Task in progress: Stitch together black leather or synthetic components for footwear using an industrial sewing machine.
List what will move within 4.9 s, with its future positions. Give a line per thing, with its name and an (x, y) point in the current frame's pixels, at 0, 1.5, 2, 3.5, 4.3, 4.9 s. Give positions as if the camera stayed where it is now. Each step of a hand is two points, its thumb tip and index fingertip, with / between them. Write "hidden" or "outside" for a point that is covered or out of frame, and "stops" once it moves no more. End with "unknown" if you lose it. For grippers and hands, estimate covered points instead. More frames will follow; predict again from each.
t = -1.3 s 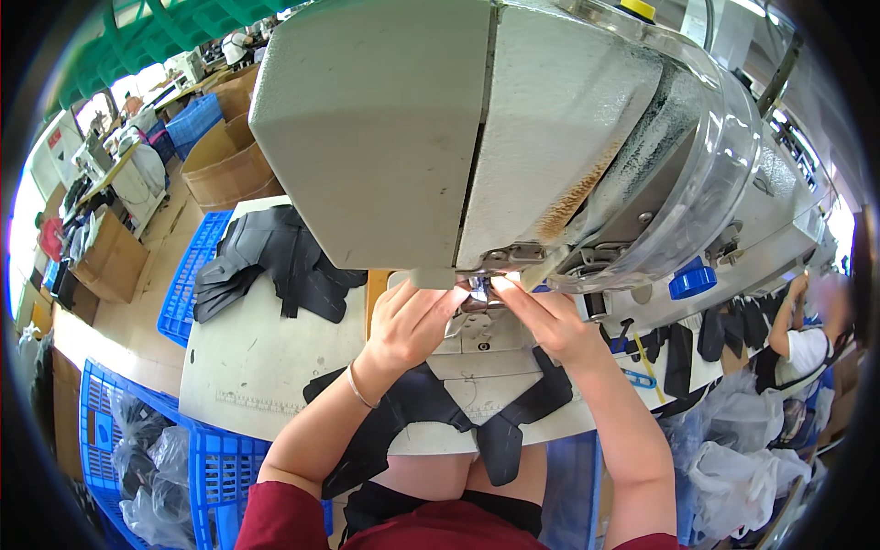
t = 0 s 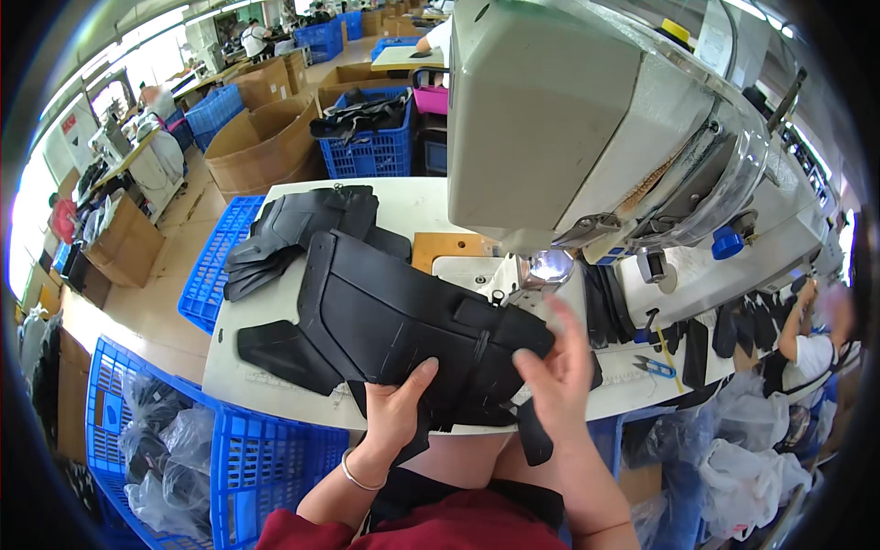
black leather shoe upper: (419, 337) (445, 353) (436, 350) (489, 371) (493, 342) (494, 338)
narrow black leather strip: hidden hidden hidden (573, 309) (541, 352) (544, 353)
left hand: (433, 362)/(427, 338) (449, 382)/(442, 349) (445, 371)/(439, 347) (478, 351)/(475, 338) (515, 291)/(504, 267) (519, 287)/(508, 245)
right hand: (514, 352)/(524, 312) (523, 344)/(511, 339) (503, 368)/(499, 370) (617, 267)/(606, 276) (538, 309)/(540, 327) (541, 304)/(559, 335)

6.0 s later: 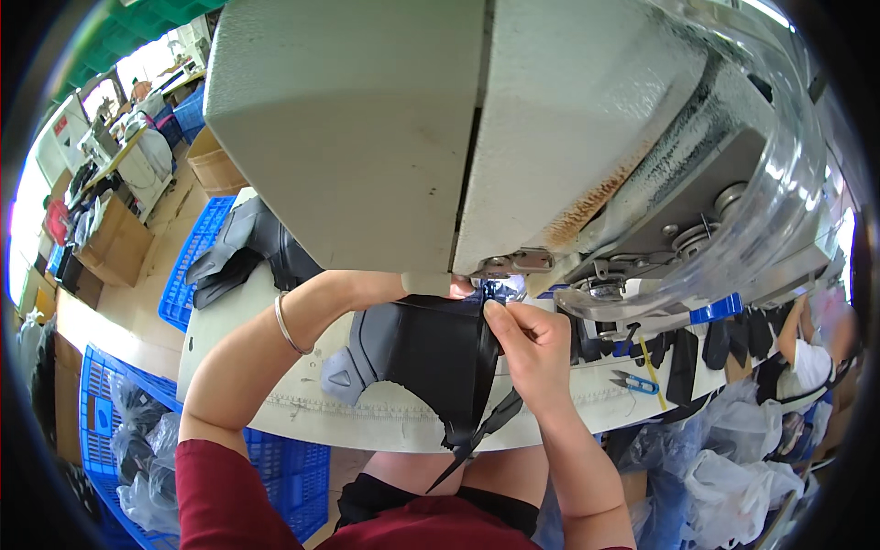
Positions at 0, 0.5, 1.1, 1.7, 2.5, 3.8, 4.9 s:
black leather shoe upper: (433, 351) (429, 348) (433, 346) (440, 349) (438, 336) (464, 344) (463, 315)
narrow black leather strip: (483, 378) (480, 383) (484, 383) (484, 385) (490, 380) (502, 385) (505, 399)
left hand: (468, 296)/(469, 276) (460, 292)/(464, 269) (475, 301)/(475, 266) (477, 301)/(475, 272) (474, 279)/(476, 245) (452, 340)/(475, 307) (461, 354)/(474, 342)
right hand: (492, 305)/(513, 346) (487, 310)/(511, 347) (499, 326)/(512, 293) (492, 332)/(502, 296) (496, 314)/(502, 303) (495, 357)/(495, 383) (496, 373)/(491, 391)

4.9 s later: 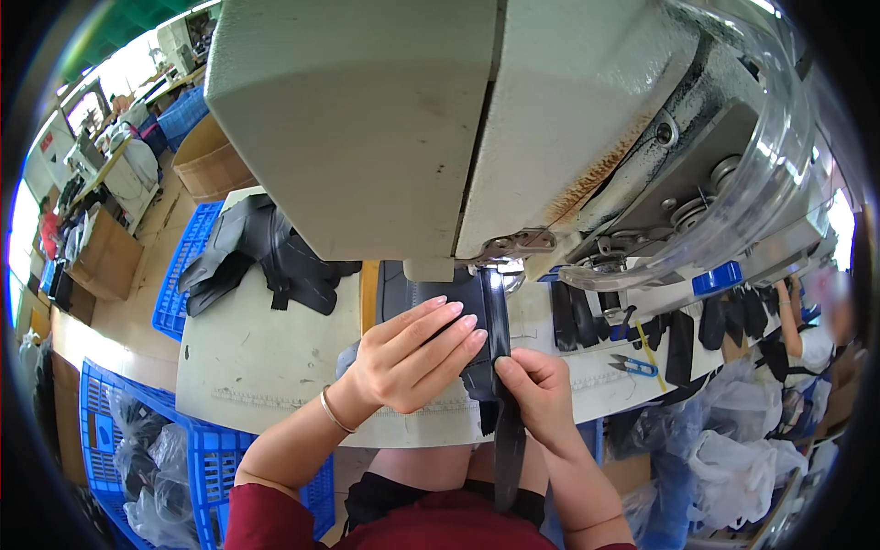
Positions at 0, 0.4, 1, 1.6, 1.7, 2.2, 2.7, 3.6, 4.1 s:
black leather shoe upper: (461, 305) (449, 296) (451, 292) (476, 329) (476, 328) (478, 323) (483, 311) (512, 303) (515, 304)
narrow black leather strip: (507, 388) (508, 383) (512, 383) (506, 369) (506, 366) (505, 360) (497, 349) (487, 289) (489, 290)
left hand: (461, 344)/(473, 332) (466, 343)/(474, 333) (469, 335)/(475, 329) (456, 315)/(467, 300) (455, 312)/(468, 294) (454, 320)/(465, 305) (448, 308)/(462, 291) stops
right hand: (496, 361)/(492, 380) (497, 360)/(500, 384) (499, 353)/(501, 382) (496, 324)/(498, 353) (497, 315)/(497, 346) (497, 304)/(496, 325) (520, 354)/(491, 364) (492, 321)/(494, 300) (489, 317)/(491, 293)

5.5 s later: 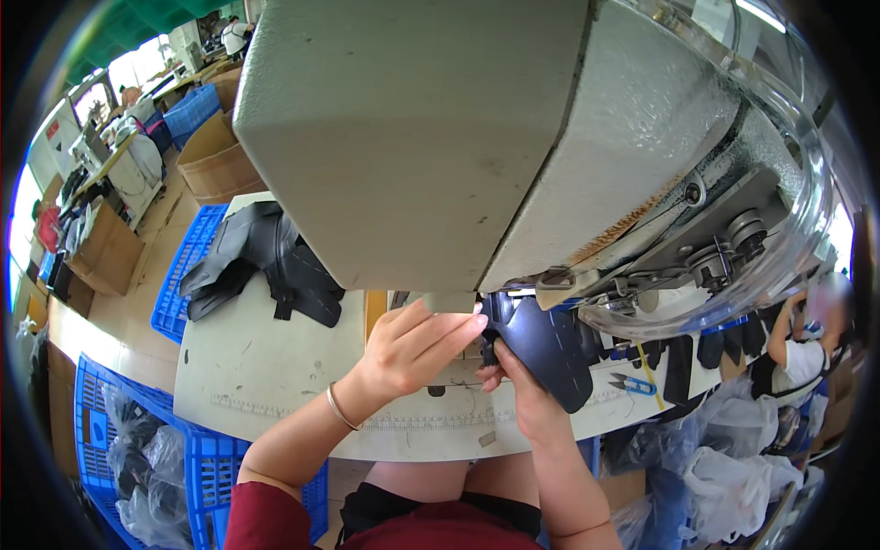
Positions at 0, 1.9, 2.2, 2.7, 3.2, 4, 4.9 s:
black leather shoe upper: (520, 330) (523, 317) (525, 316) (518, 304) (497, 304) (520, 326) (522, 332)
left hand: (457, 333)/(476, 314) (464, 317)/(470, 307) (467, 314)/(468, 304) (447, 309)/(468, 303) (460, 317)/(476, 308) (476, 341)/(480, 310) (468, 332)/(483, 312)
right hand: (495, 346)/(490, 332) (531, 395)/(519, 418) (566, 299)/(562, 300) (520, 281)/(510, 262) (533, 289)/(536, 262) (538, 322)/(535, 306) (560, 320)/(546, 299)

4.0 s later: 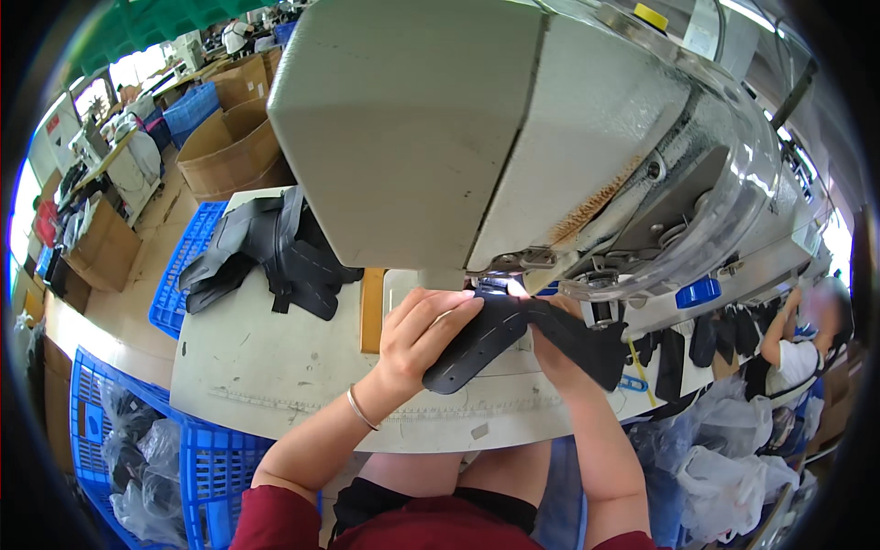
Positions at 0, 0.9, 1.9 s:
right hand: (529, 316)/(526, 300) (551, 315)/(537, 294) (543, 305)/(533, 295)

